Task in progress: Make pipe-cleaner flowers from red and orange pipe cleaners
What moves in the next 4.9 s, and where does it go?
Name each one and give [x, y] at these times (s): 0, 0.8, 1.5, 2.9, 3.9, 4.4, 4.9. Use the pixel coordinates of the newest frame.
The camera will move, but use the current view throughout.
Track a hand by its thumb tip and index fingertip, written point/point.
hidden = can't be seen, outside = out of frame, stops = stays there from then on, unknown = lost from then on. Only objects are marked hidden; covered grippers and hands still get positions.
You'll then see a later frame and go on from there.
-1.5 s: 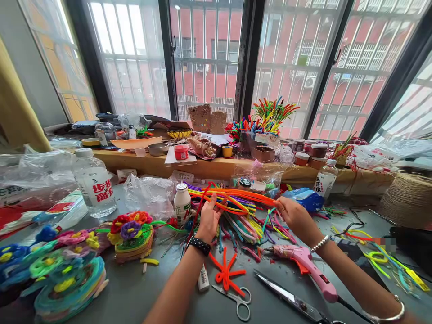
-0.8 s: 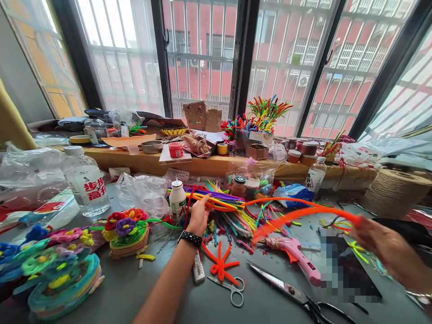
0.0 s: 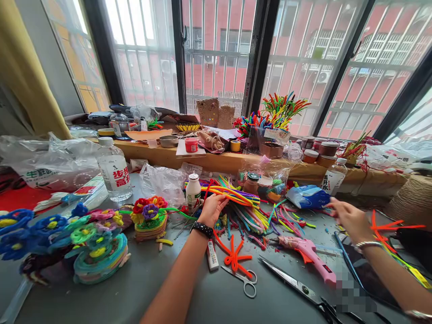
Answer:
long orange pipe cleaner: [231, 193] [227, 193] [235, 197] [272, 192] [344, 211] [383, 221] hidden
long red pipe cleaner: [204, 195] [208, 193] [145, 263] [145, 258] stops
left hand: [218, 188]/[221, 186] [224, 194]/[221, 191] [225, 192]/[224, 193] [244, 202]/[241, 194] [250, 200]/[249, 203] [247, 247]/[248, 244] [230, 246]/[228, 249]
right hand: [329, 200]/[326, 209] [242, 201]/[239, 204] [247, 195]/[244, 201] [266, 194]/[260, 199] unknown

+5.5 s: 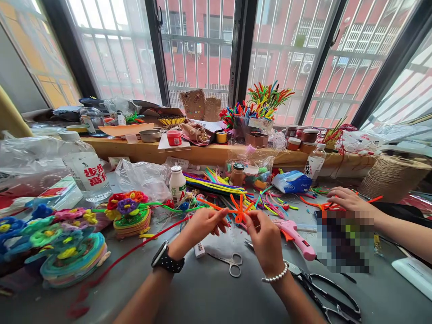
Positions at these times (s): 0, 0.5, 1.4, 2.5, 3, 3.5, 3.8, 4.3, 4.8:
orange pipe-cleaner flower: [239, 213] [237, 215] [233, 212] [235, 214] [232, 216] [232, 216] [231, 216] [233, 216] [247, 210]
left hand: [229, 211]/[229, 229] [239, 215]/[241, 220] [233, 213]/[233, 213] [234, 214]/[234, 217] [232, 214]/[234, 217] [232, 214]/[236, 216] [232, 215]/[236, 217] [231, 213]/[236, 217] [210, 195]/[209, 193]
right hand: [247, 218]/[246, 219] [244, 221]/[242, 221] [238, 221]/[237, 225] [242, 218]/[241, 218] [239, 221]/[240, 218] [241, 222]/[237, 217] [242, 224]/[235, 219] [244, 222]/[238, 217] [256, 212]/[252, 210]

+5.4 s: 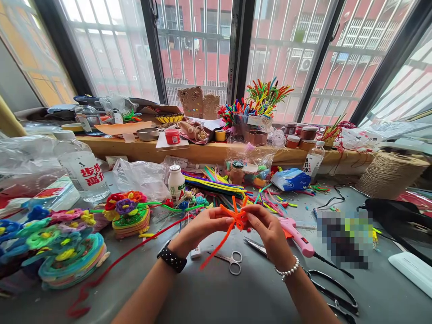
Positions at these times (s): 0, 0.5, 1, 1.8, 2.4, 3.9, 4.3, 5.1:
orange pipe-cleaner flower: [240, 218] [241, 221] [242, 224] [242, 223] [247, 212] [240, 216] stops
left hand: [234, 220]/[239, 214] [239, 223]/[245, 228] [242, 224]/[246, 229] [245, 225]/[246, 229] [223, 208]/[226, 196] [240, 217]/[241, 218] [242, 221]/[241, 228] [243, 218]/[242, 221]
right hand: [249, 215]/[243, 211] [249, 214]/[244, 212] [247, 216]/[246, 224] [247, 215]/[248, 221] [252, 212]/[252, 215] [249, 214]/[248, 219] [250, 220]/[253, 230] [246, 216]/[249, 224]

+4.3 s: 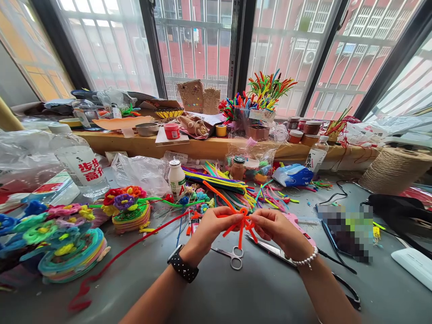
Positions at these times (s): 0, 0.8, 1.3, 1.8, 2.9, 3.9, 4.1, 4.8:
orange pipe-cleaner flower: [244, 217] [243, 214] [244, 212] [239, 209] stops
left hand: [243, 216]/[242, 223] [244, 213]/[243, 217] [245, 216]/[244, 215] [239, 210]/[239, 213] stops
right hand: [251, 216]/[254, 225] [247, 212]/[250, 219] [249, 209]/[253, 220] [250, 218]/[243, 209] [246, 220]/[242, 218] [247, 220]/[246, 217] [249, 220]/[243, 213] [249, 219]/[244, 217]

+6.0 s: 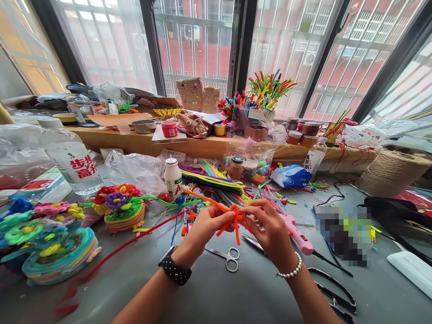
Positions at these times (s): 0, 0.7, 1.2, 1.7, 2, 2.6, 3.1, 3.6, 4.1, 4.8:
orange pipe-cleaner flower: [236, 212] [238, 220] [236, 214] [236, 214] [238, 219] [239, 214] [237, 217] [237, 221] [234, 212] [233, 210]
left hand: [237, 212]/[236, 216] [239, 220]/[243, 222] [238, 215]/[236, 220] [239, 216]/[239, 218] [239, 221]/[243, 223] [241, 217]/[241, 221] [241, 225]/[240, 226] [242, 230]/[237, 233] [237, 213]/[237, 219] [238, 211]/[240, 216]
right hand: [248, 217]/[241, 211] [245, 217]/[243, 225] [244, 218]/[239, 213] [242, 217]/[243, 222] [245, 217]/[244, 223] [245, 213]/[239, 220] [244, 214]/[239, 221] [243, 219]/[238, 227] [245, 222]/[241, 217] [244, 221]/[239, 220]

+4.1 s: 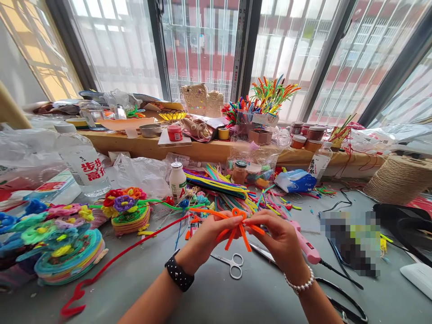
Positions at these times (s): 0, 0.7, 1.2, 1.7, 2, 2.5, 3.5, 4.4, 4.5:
orange pipe-cleaner flower: [238, 217] [237, 215] [237, 213] [235, 212] [242, 229] [243, 245] [242, 222] [239, 214] [239, 214]
left hand: [242, 217]/[242, 224] [243, 216]/[244, 220] [239, 213]/[239, 222] [241, 215]/[240, 222] [248, 233]/[243, 239] [250, 250]/[245, 253] [248, 228]/[244, 231] [239, 213]/[241, 216] [240, 214]/[242, 217]
right hand: [249, 228]/[245, 222] [248, 226]/[243, 226] [234, 232]/[237, 242] [272, 211]/[246, 223] [246, 225]/[249, 239] [244, 235]/[256, 250] [251, 216]/[251, 233] [248, 221]/[245, 219] [248, 221]/[244, 220]

